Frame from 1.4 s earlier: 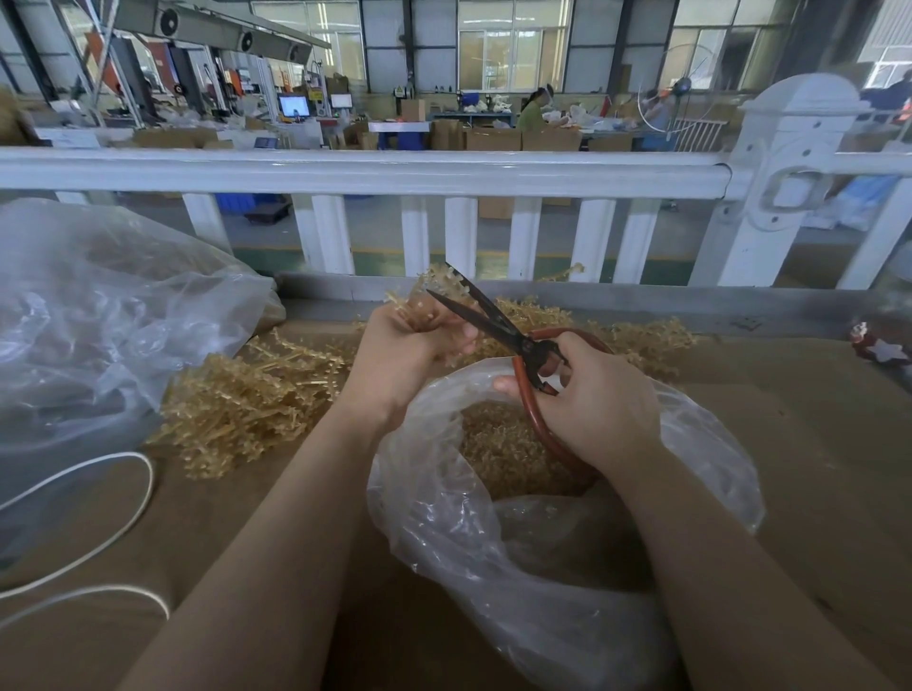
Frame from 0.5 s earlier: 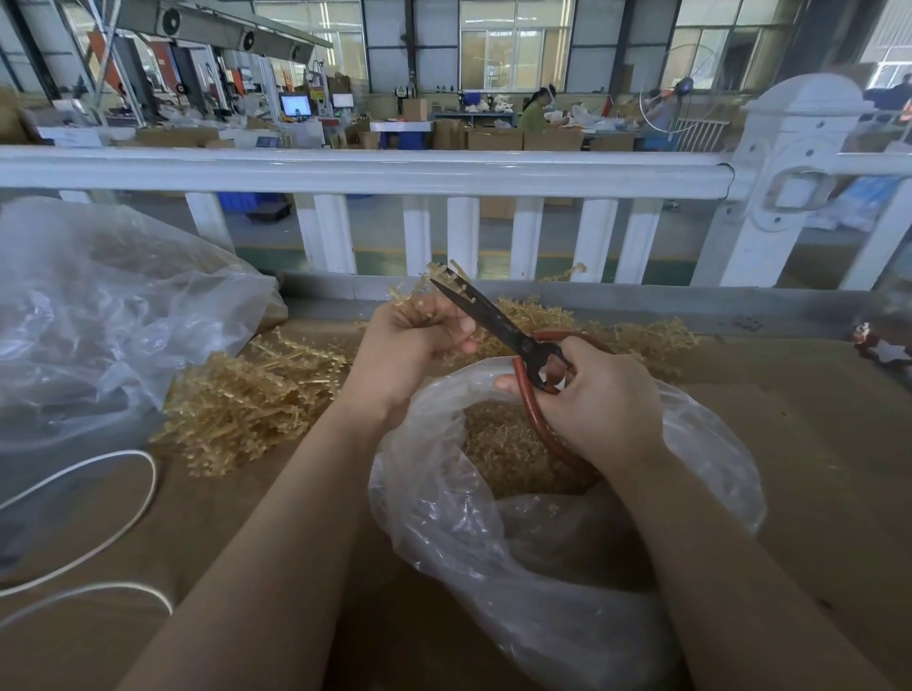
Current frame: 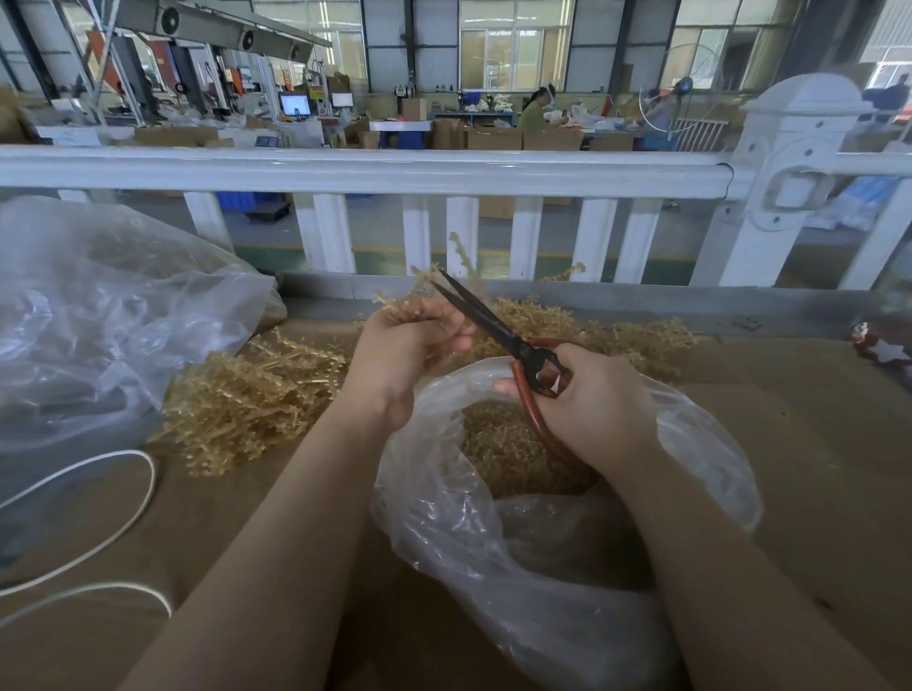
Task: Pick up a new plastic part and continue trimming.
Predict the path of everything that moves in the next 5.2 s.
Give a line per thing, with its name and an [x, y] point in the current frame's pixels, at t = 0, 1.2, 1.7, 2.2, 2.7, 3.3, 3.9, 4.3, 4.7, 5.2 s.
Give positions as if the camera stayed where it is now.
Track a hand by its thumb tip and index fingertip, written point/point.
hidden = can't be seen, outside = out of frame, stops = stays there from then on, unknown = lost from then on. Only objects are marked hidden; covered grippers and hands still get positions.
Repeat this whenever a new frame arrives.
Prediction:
red-handled scissors: [527, 355] [548, 330] [532, 343] stops
gold plastic sprig: [442, 285] [505, 330] [468, 312] [473, 313] [478, 313] [469, 315] [473, 316] [463, 312] stops
left hand: [457, 324]/[464, 319] [501, 328]/[499, 330] [464, 311]/[472, 316] [472, 324]/[478, 325] [478, 320]/[481, 324] [466, 311]/[481, 305] [474, 317]/[479, 315] [480, 318]/[485, 302] stops
right hand: [495, 376]/[526, 366] [514, 351]/[527, 385] [486, 366]/[525, 349] [493, 370]/[535, 349] [494, 371]/[543, 365] [492, 370]/[538, 359] [494, 367]/[539, 364] [493, 368]/[537, 356] [492, 367]/[538, 358] [492, 370]/[540, 364]

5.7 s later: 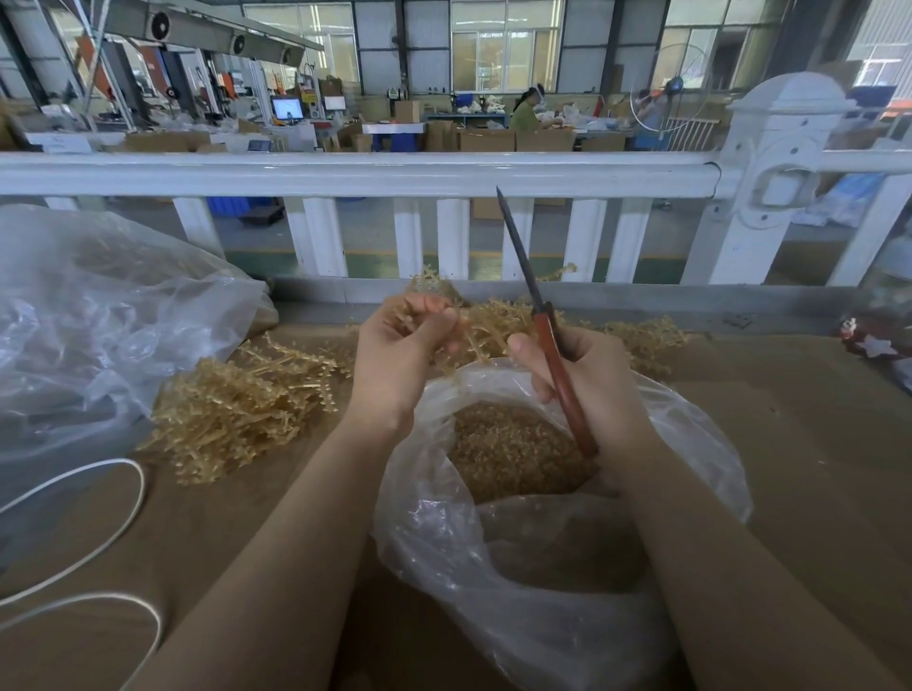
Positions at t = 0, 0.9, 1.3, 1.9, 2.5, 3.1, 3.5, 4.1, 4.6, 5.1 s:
red-handled scissors: [543, 322] [560, 313] [544, 318] [518, 349] [518, 349] [519, 347] [518, 348] [519, 346] [520, 346] [533, 321]
gold plastic sprig: [465, 328] [508, 325] [481, 313] [442, 281] [438, 280] [452, 286] [453, 283] [452, 286] [457, 285] [484, 315]
left hand: [450, 315]/[448, 315] [507, 350]/[505, 351] [476, 322]/[473, 318] [454, 319]/[453, 300] [451, 318]/[449, 297] [463, 324]/[465, 311] [463, 324]/[468, 311] [469, 330]/[471, 314] [471, 330]/[472, 317] [502, 353]/[501, 345]
right hand: [506, 337]/[514, 363] [527, 332]/[526, 349] [501, 333]/[521, 353] [476, 374]/[515, 350] [481, 373]/[528, 367] [480, 374]/[525, 360] [480, 374]/[521, 358] [483, 370]/[526, 356] [484, 371]/[530, 367] [493, 342]/[501, 354]

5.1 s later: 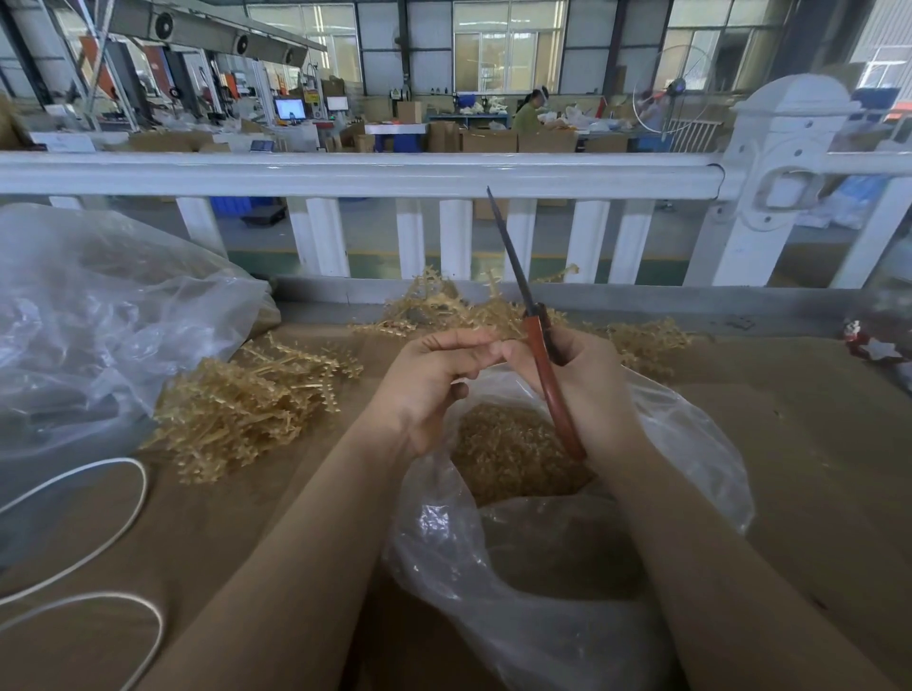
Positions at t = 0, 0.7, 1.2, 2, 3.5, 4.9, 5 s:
red-handled scissors: [536, 322] [538, 317] [526, 340] [521, 343] [520, 347] stops
gold plastic sprig: [487, 316] [498, 323] [482, 308] [473, 304] [479, 313] stops
left hand: [505, 354]/[504, 346] [486, 323]/[483, 327] [464, 311]/[467, 312] [455, 313]/[457, 304] [464, 328]/[476, 319] [471, 333]/[476, 321] [469, 335]/[476, 323]
right hand: [496, 343]/[504, 355] [507, 344]/[516, 347] [478, 365]/[520, 349] [481, 369]/[527, 347] [479, 370]/[525, 356] [480, 376]/[529, 367] [480, 377]/[526, 366]

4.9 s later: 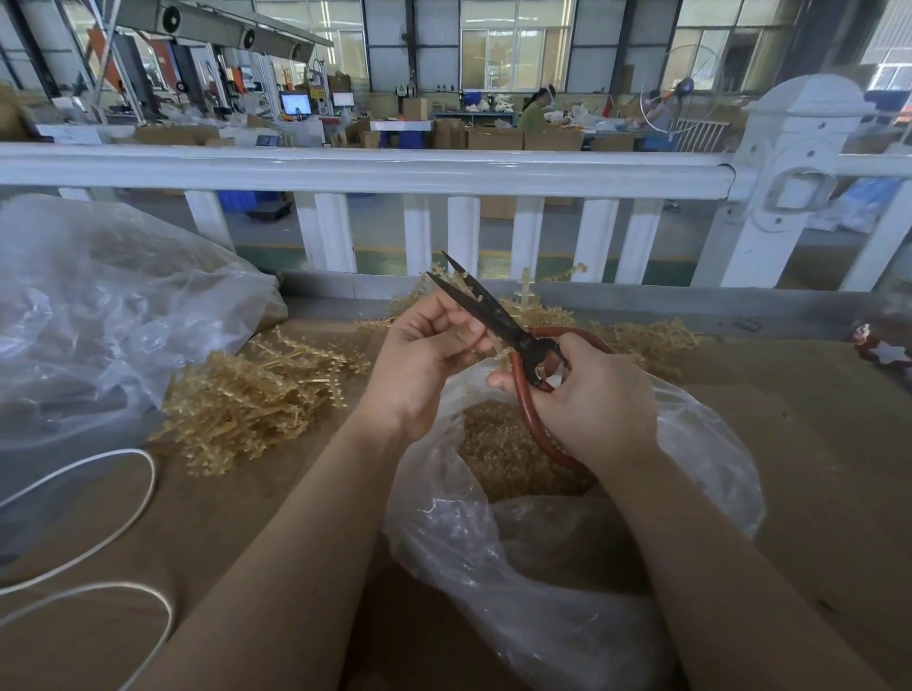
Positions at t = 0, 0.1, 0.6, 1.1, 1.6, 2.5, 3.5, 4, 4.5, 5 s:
left hand: [480, 330]/[486, 318] [479, 332]/[486, 319] [478, 332]/[484, 311] [469, 323]/[480, 319] [471, 322]/[480, 321] [476, 329]/[484, 328] [480, 332]/[488, 326] [469, 325]/[476, 323] [466, 322]/[461, 312] [476, 320]/[475, 315]
right hand: [490, 373]/[537, 364] [490, 374]/[534, 363] [486, 374]/[532, 363] [494, 371]/[538, 363] [491, 376]/[538, 364] [488, 373]/[532, 357] [491, 376]/[532, 349] [490, 377]/[534, 363] [507, 358]/[543, 354] [508, 362]/[544, 360]

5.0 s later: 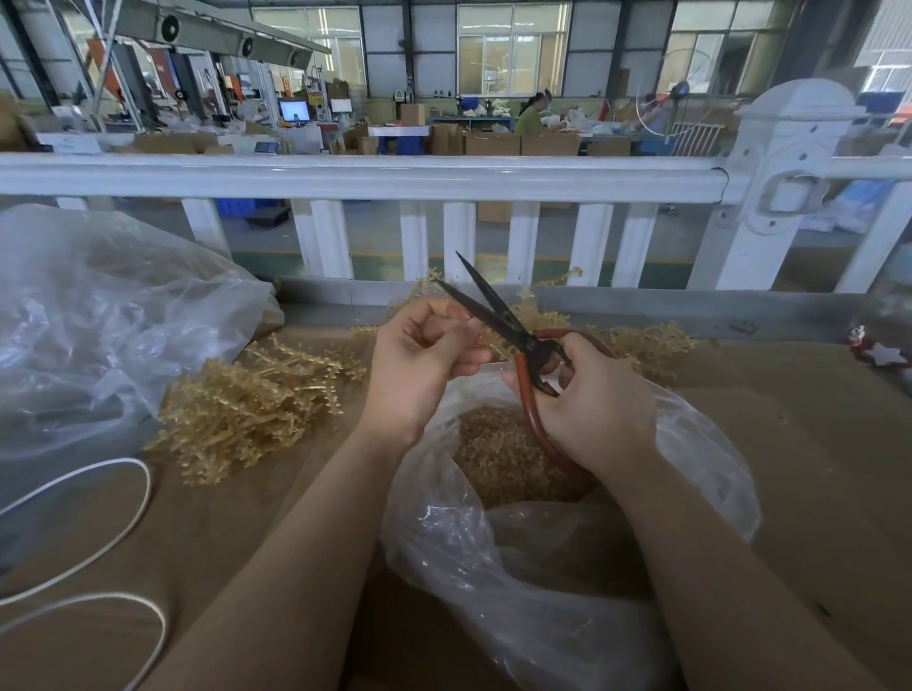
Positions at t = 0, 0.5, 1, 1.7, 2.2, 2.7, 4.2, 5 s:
red-handled scissors: [533, 349] [526, 353] [526, 353] [545, 327] [532, 333] [579, 317] [590, 312] [603, 309]
gold plastic sprig: [499, 333] [492, 327] [494, 326] [499, 333] [496, 339] [510, 340] [513, 322] [520, 338]
left hand: [470, 326]/[470, 321] [482, 340]/[490, 324] [474, 332]/[481, 327] [474, 343]/[458, 325] [466, 342]/[455, 325] [472, 333]/[462, 314] [493, 328]/[501, 327] [452, 349]/[461, 316]
right hand: [503, 368]/[539, 365] [494, 381]/[538, 371] [490, 379]/[532, 376] [502, 364]/[520, 363] [499, 371]/[505, 369] [535, 350]/[536, 346] [546, 337]/[544, 350] [553, 332]/[546, 344]

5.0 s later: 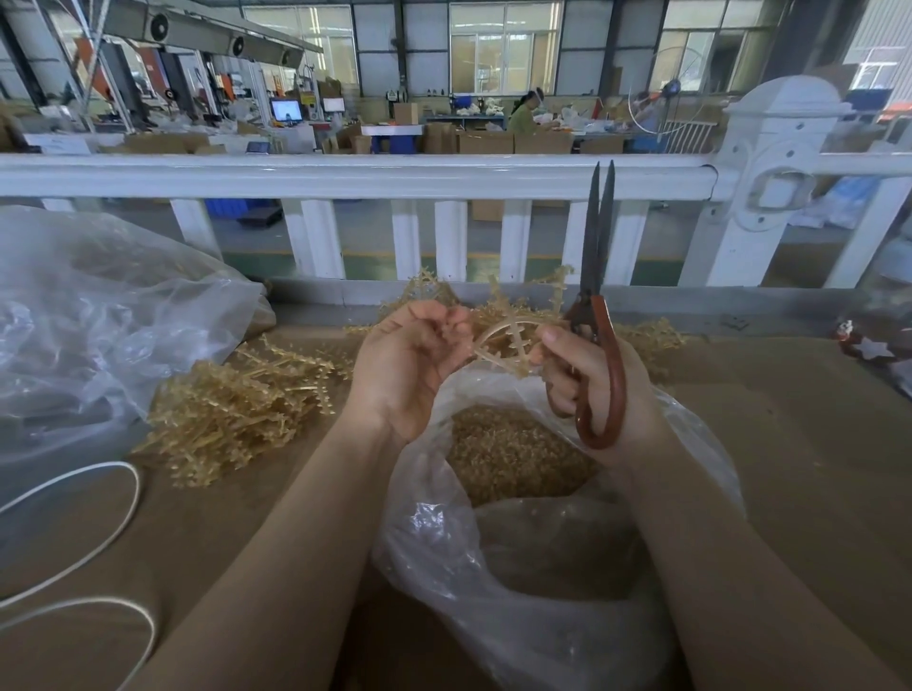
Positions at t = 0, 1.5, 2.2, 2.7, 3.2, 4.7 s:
red-handled scissors: [591, 306] [539, 330] [534, 335] [535, 335] [581, 317] [599, 304]
gold plastic sprig: hidden hidden hidden [460, 311] [513, 350] [483, 349]
left hand: [442, 348]/[450, 315] [258, 352]/[213, 325] [473, 356]/[457, 354] [441, 282]/[446, 282] [532, 361]/[535, 352] [447, 316]/[446, 337]
right hand: [542, 330]/[535, 342] [506, 354]/[509, 362] [506, 360]/[517, 372] [507, 357]/[518, 370] [540, 329]/[544, 364] [552, 331]/[551, 337]

